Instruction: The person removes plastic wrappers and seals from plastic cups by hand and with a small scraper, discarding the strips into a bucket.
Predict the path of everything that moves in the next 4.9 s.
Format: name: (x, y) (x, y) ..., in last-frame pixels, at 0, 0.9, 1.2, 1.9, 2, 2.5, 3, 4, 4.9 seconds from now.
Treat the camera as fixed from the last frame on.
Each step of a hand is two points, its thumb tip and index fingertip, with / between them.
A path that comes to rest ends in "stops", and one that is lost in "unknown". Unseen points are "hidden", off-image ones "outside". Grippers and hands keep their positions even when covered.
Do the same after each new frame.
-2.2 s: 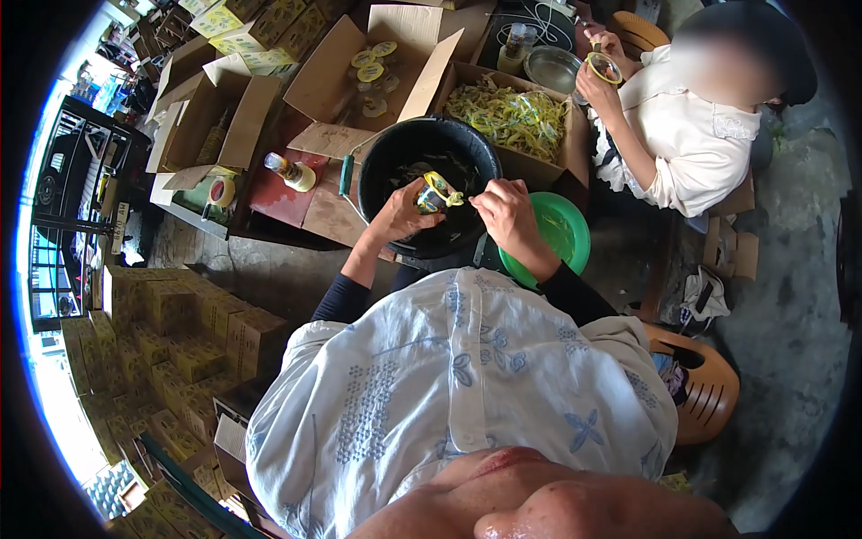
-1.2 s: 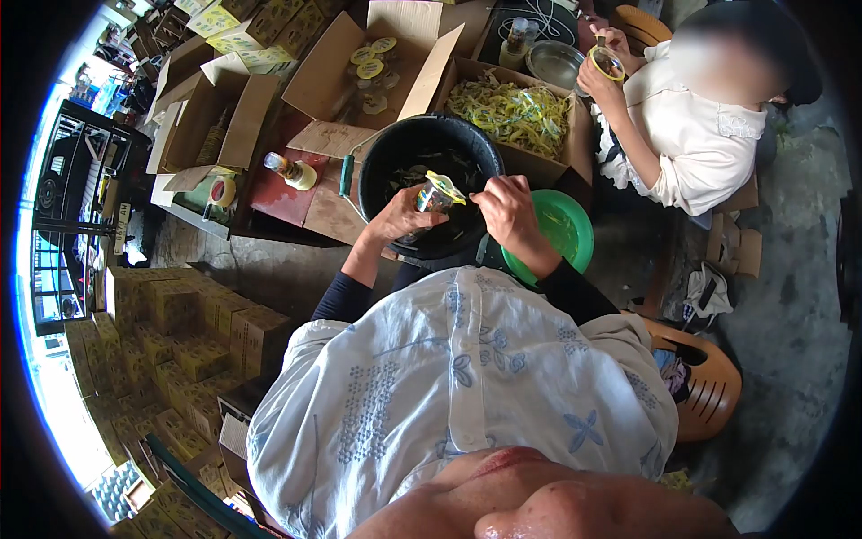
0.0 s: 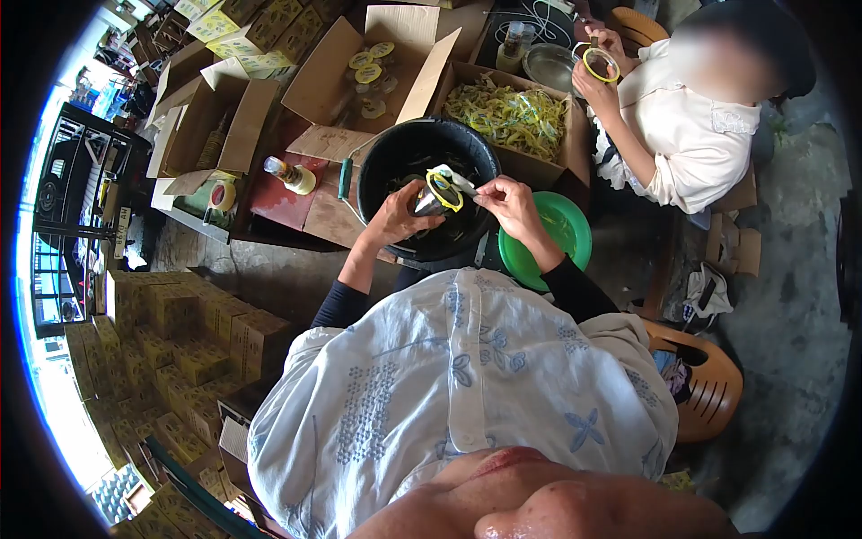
clear printed plastic cup with yellow rim: (435, 195) (432, 197) (435, 195) (435, 195) (435, 200) (429, 198) (428, 194) (409, 188) (420, 176)
small metal scraper blade: (463, 186) (463, 199) (463, 189) (466, 194) (468, 195) (510, 184) (540, 234) (542, 226) (503, 192)
left hand: (442, 218)/(431, 184) (439, 215)/(437, 206) (441, 211)/(436, 191) (440, 207)/(443, 197) (434, 207)/(443, 207) (441, 219)/(432, 175) (442, 214)/(424, 175) (427, 212)/(413, 164) (435, 200)/(406, 156)
right hand: (476, 194)/(479, 189) (478, 199)/(475, 199) (474, 194)/(478, 193) (479, 199)/(477, 195) (475, 198)/(475, 195) (513, 190)/(519, 185) (542, 239)/(545, 229) (541, 232)/(543, 223) (511, 201)/(516, 193)

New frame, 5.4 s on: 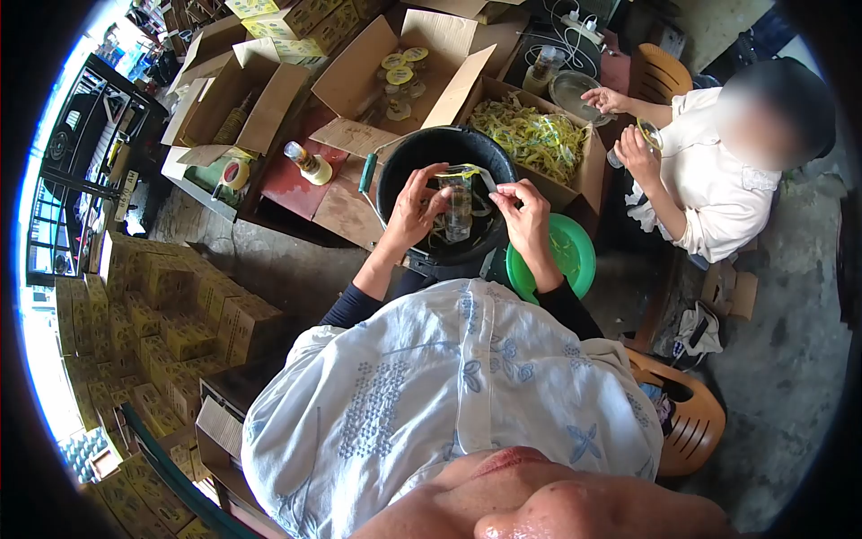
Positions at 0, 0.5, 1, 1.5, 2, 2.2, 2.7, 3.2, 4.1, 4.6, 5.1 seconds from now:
clear printed plastic cup with yellow rim: (457, 203) (454, 194) (453, 208) (460, 214) (461, 212) (438, 184) (430, 163) (433, 167) (446, 170) (437, 155) (441, 163)
small metal scraper blade: (489, 183) (486, 182) (474, 196) (473, 189) (476, 186) (478, 191) (471, 194) (468, 196) (473, 191) (477, 189) (469, 200)
left hand: (453, 191)/(446, 165) (440, 203)/(447, 192) (451, 210)/(450, 200) (458, 213)/(458, 206) (424, 187)/(428, 188) (410, 174)/(418, 180) (410, 170)/(416, 179) (417, 183)/(426, 184) (427, 185)/(434, 187) (430, 185)/(436, 183) (441, 193)/(440, 191)
right hand: (492, 192)/(498, 187) (493, 193)/(497, 189) (478, 206)/(480, 205) (479, 200)/(481, 196) (485, 195)/(487, 191) (486, 196)/(487, 197) (479, 207)/(477, 199) (476, 207)/(475, 199) (481, 199)/(485, 196) (484, 203)/(487, 198) (475, 209)/(476, 205)

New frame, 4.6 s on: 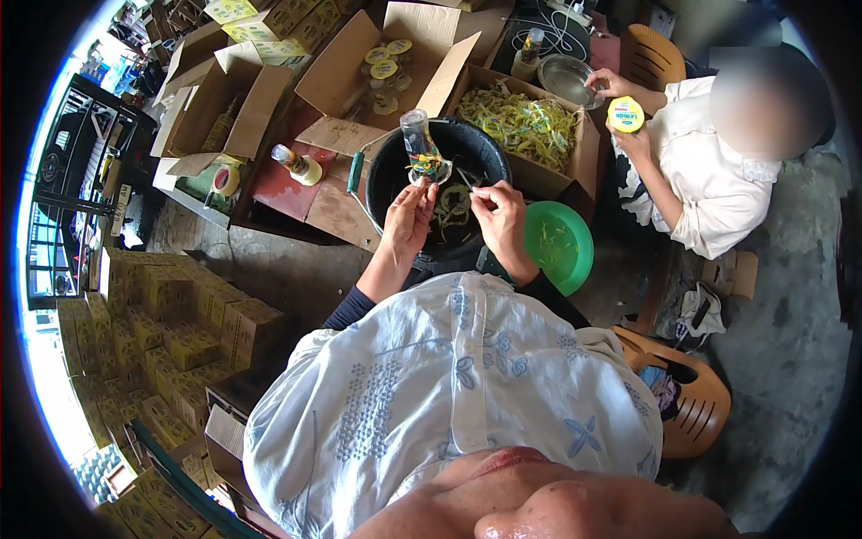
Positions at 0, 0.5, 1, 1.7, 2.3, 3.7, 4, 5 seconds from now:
clear printed plastic cup with yellow rim: (423, 148) (427, 156) (426, 162) (420, 159) (430, 160) (431, 170) (443, 177) (425, 175)
left hand: (418, 179)/(424, 177) (429, 187)/(429, 185) (433, 190)/(436, 187) (429, 187)/(433, 184) (434, 189)/(438, 187) (422, 188)/(429, 190) (426, 189)/(436, 188) (418, 185)/(428, 180)

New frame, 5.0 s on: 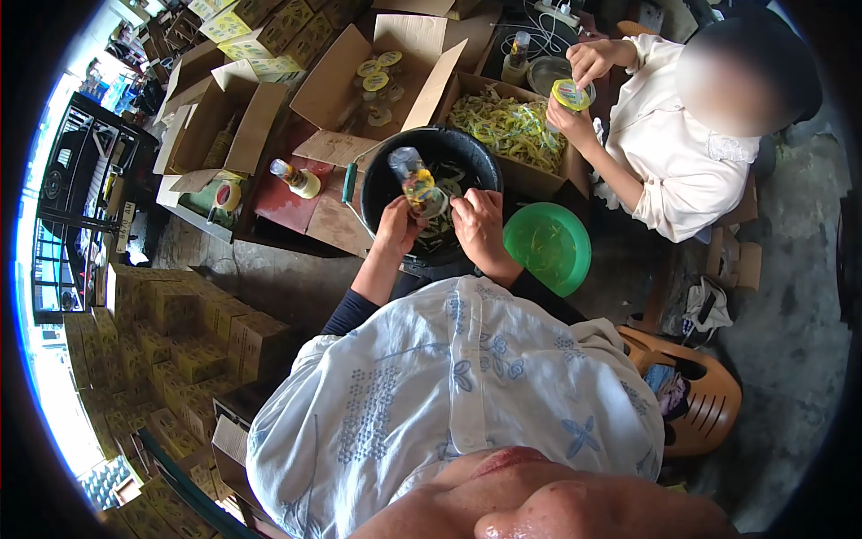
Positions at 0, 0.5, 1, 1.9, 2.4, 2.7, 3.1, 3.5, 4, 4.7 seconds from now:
clear printed plastic cup with yellow rim: (418, 182) (420, 184) (419, 189) (423, 188) (415, 179) (429, 192) (444, 198) (414, 181) (419, 195) (430, 204)
left hand: (411, 192)/(420, 186) (411, 188)/(424, 182) (410, 185)/(424, 180) (420, 183)/(431, 182) (411, 182)/(421, 178) (429, 186)/(439, 185) (414, 172)/(420, 177) (426, 194)/(404, 163) (426, 210)/(411, 173) (434, 218)/(425, 189)
right hand: (454, 203)/(453, 197) (460, 209)/(460, 204) (461, 205)/(460, 200) (464, 202)/(465, 198) (458, 204)/(458, 199) (467, 198)/(466, 194) (470, 196)/(473, 194) (463, 208)/(467, 206) (470, 209)/(472, 206) (466, 212)/(463, 204)

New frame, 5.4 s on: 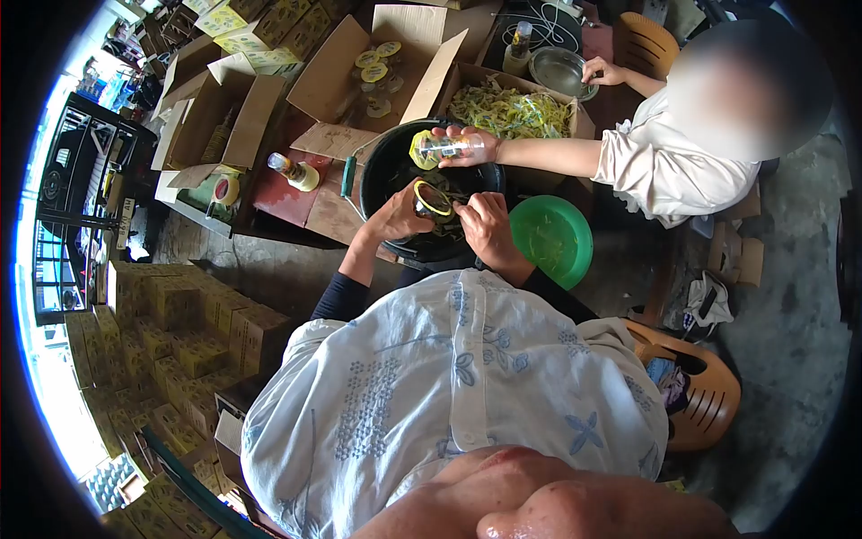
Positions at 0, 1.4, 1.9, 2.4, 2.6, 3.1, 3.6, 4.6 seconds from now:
small metal scraper blade: (450, 201) (542, 237) (549, 246) (476, 188) (456, 180) (459, 188) (459, 183) (453, 189)
left hand: (429, 219)/(430, 191) (424, 202)/(415, 162) (420, 200)/(412, 160) (432, 206)/(430, 177) (441, 203)/(439, 185) (438, 203)/(438, 192) (444, 203)/(449, 193) (440, 198)/(440, 190)
right hand: (461, 210)/(457, 204) (540, 243)/(545, 234) (549, 243)/(553, 236) (485, 196)/(491, 193) (465, 192)/(469, 187) stops

